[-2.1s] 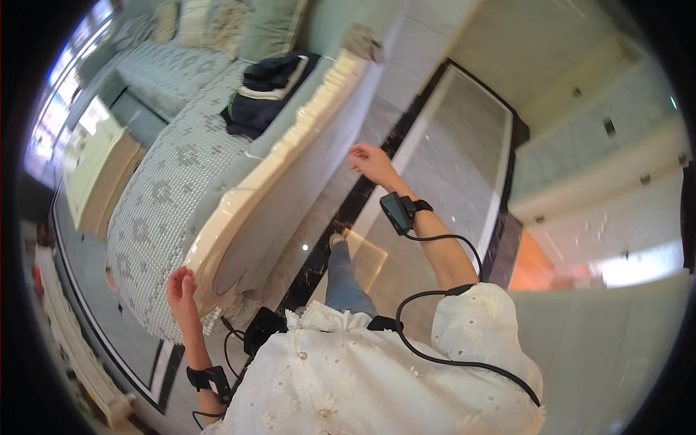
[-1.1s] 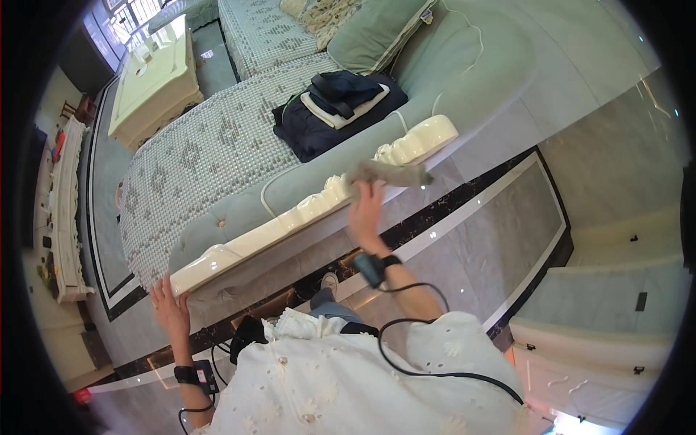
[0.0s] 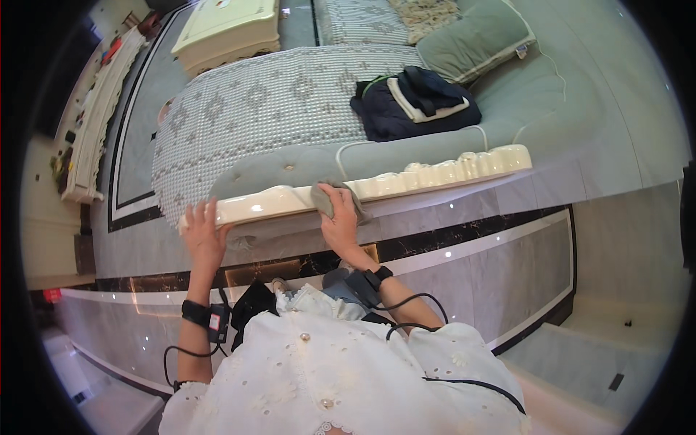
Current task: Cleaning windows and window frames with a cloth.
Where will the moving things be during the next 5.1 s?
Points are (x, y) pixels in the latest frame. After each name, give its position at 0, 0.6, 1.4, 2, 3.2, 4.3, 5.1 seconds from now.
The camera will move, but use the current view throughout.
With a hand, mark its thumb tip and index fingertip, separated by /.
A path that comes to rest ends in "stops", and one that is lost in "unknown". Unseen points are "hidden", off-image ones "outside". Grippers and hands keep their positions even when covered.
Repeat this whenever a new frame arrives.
grey cleaning cloth: (335, 198) (229, 210) (186, 228) (176, 256) (73, 185) (90, 85) (109, 43)
left hand: (223, 226)/(211, 198) (176, 295)/(170, 278) (185, 349)/(180, 340) (163, 384)/(161, 379) (70, 185)/(78, 180) (89, 90)/(94, 81) (109, 49)/(113, 47)
right hand: (328, 209)/(328, 185) (245, 207)/(234, 188) (215, 238)/(191, 236) (194, 254)/(189, 244) (81, 181)/(84, 182) (98, 90)/(110, 87) (116, 40)/(119, 40)

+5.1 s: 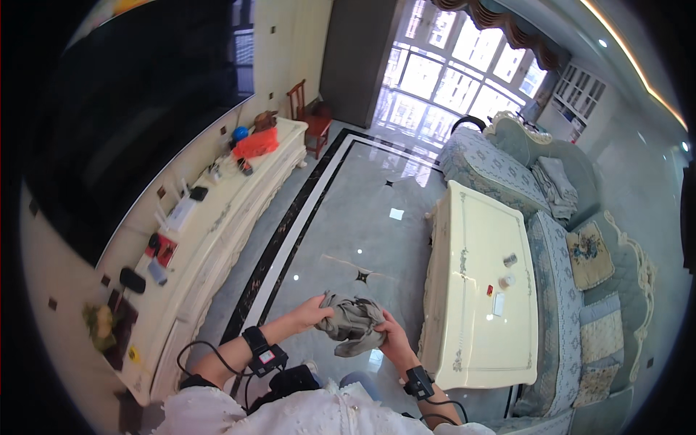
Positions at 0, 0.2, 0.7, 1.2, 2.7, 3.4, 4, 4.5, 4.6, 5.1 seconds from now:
grey cleaning cloth: (355, 322) (361, 283) (390, 186) (400, 136) (432, 92) (447, 85) (450, 79) (450, 78) (451, 76) (443, 66)
left hand: (334, 314)/(342, 304) (350, 272)/(360, 263) (372, 178)/(371, 184) (394, 127)/(393, 127) (425, 82)/(425, 83) (425, 73)/(426, 74) (406, 77)/(406, 77) (418, 72)/(418, 73) (417, 71)/(417, 72) (409, 71)/(409, 71)
right hand: (377, 326)/(371, 307) (385, 286)/(371, 285) (416, 185)/(402, 180) (413, 141)/(404, 138) (439, 97)/(433, 95) (452, 85)/(447, 83) (455, 80)/(451, 80) (454, 77)/(451, 77) (455, 75)/(452, 75) (444, 65)/(442, 65)

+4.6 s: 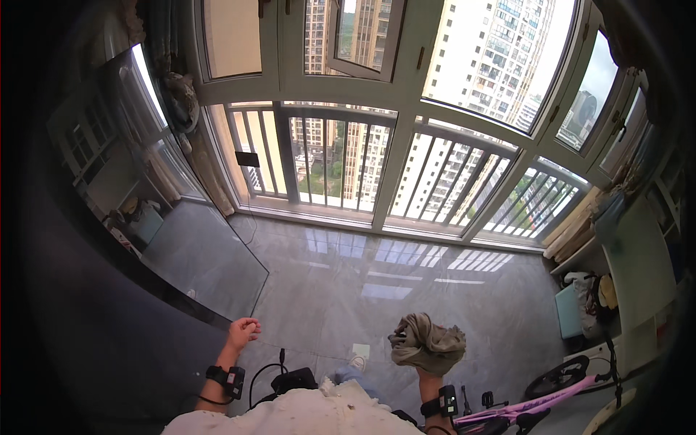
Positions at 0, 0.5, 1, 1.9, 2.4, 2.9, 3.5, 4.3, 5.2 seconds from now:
grey cleaning cloth: (427, 344) (392, 188) (362, 83) (384, 92) (425, 110) (488, 129) (486, 128) (519, 150) (556, 150)
left hand: (254, 324)/(257, 322) (244, 277)/(247, 275) (245, 204)/(247, 202) (251, 192)/(253, 191) (247, 206)/(248, 203) (309, 188)/(310, 188) (376, 174)/(377, 176) (411, 182)/(411, 184) (452, 206)/(450, 208)
right hand: (447, 328)/(433, 317) (398, 182)/(389, 180) (356, 87)/(364, 76) (376, 100)/(380, 86) (425, 109)/(437, 101) (483, 132)/(487, 121) (481, 138)/(483, 122) (513, 158)/(517, 146) (545, 154)/(554, 145)

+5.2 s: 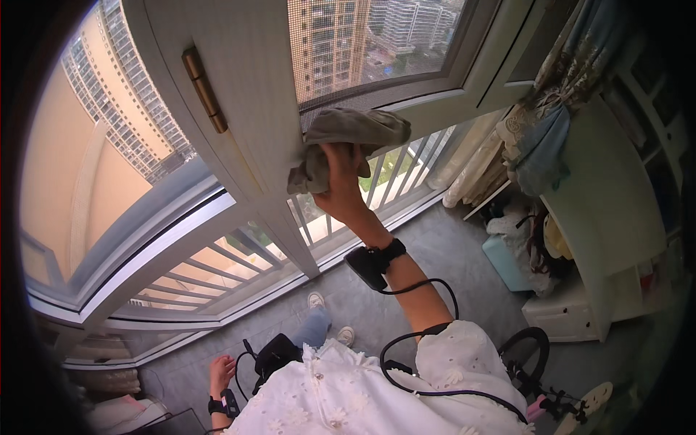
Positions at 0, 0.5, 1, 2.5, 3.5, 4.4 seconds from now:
grey cleaning cloth: (343, 141) (428, 134) (435, 157) (504, 103) (463, 189) (564, 235)
left hand: (225, 359)/(228, 356) (256, 316)/(259, 313) (269, 290)/(273, 289) (354, 281)/(353, 281) (396, 205)/(396, 208) (542, 199)/(541, 201)
right hand: (311, 182)/(324, 138) (413, 134)/(425, 102) (426, 143)/(442, 120) (522, 80)/(518, 82) (503, 152)/(499, 151) (595, 224)/(588, 223)

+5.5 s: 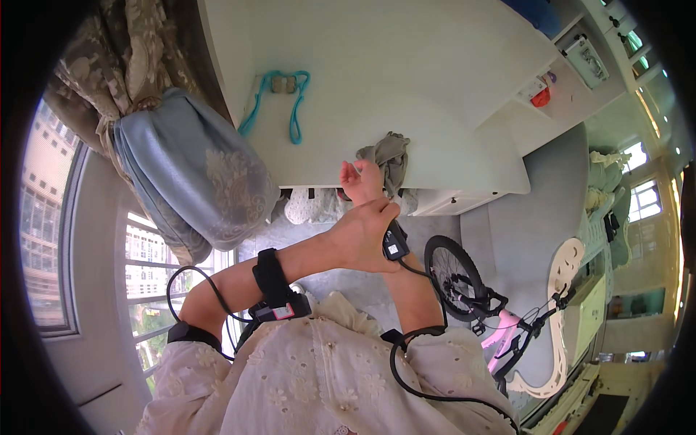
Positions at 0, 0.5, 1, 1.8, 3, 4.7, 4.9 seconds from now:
grey cleaning cloth: (388, 159) (388, 159) (388, 159) (388, 159) (408, 148) (422, 86) (456, 13)
left hand: (393, 260)/(395, 217) (389, 276)/(398, 239) (398, 258)/(421, 193) (382, 129)/(396, 138) (276, 196)/(283, 190) (299, 270)/(299, 263) (290, 276)/(289, 268)
right hand: (357, 162)/(357, 163) (356, 159)/(354, 159) (364, 169)/(360, 169) (398, 187)/(398, 149) (418, 162)/(418, 146) (442, 72)/(444, 68) (453, 9)/outside

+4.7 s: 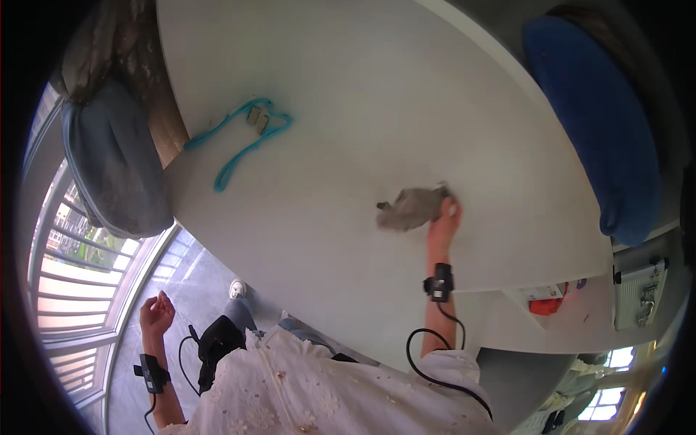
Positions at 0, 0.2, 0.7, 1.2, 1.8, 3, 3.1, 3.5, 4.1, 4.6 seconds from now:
grey cleaning cloth: (414, 208) (507, 134) (351, 81) (289, 14) (448, 99) (445, 261) (487, 271) (513, 210) (424, 291) (442, 323)
left hand: (157, 293)/(161, 287) (152, 290)/(157, 284) (133, 317)/(135, 309) (128, 329)/(132, 321) (136, 280)/(143, 277) (169, 252)/(177, 249) (176, 252)/(183, 249) (182, 252)/(189, 248) (184, 259)/(190, 257) (177, 286)/(183, 283)
right hand: (441, 206)/(451, 202) (500, 123)/(536, 120) (361, 77)/(353, 59) (284, 6)/outside (455, 101)/(473, 86) (467, 241)/(466, 244) (506, 244)/(503, 242) (527, 232)/(546, 225) (444, 327)/(443, 324) (435, 316)/(451, 316)

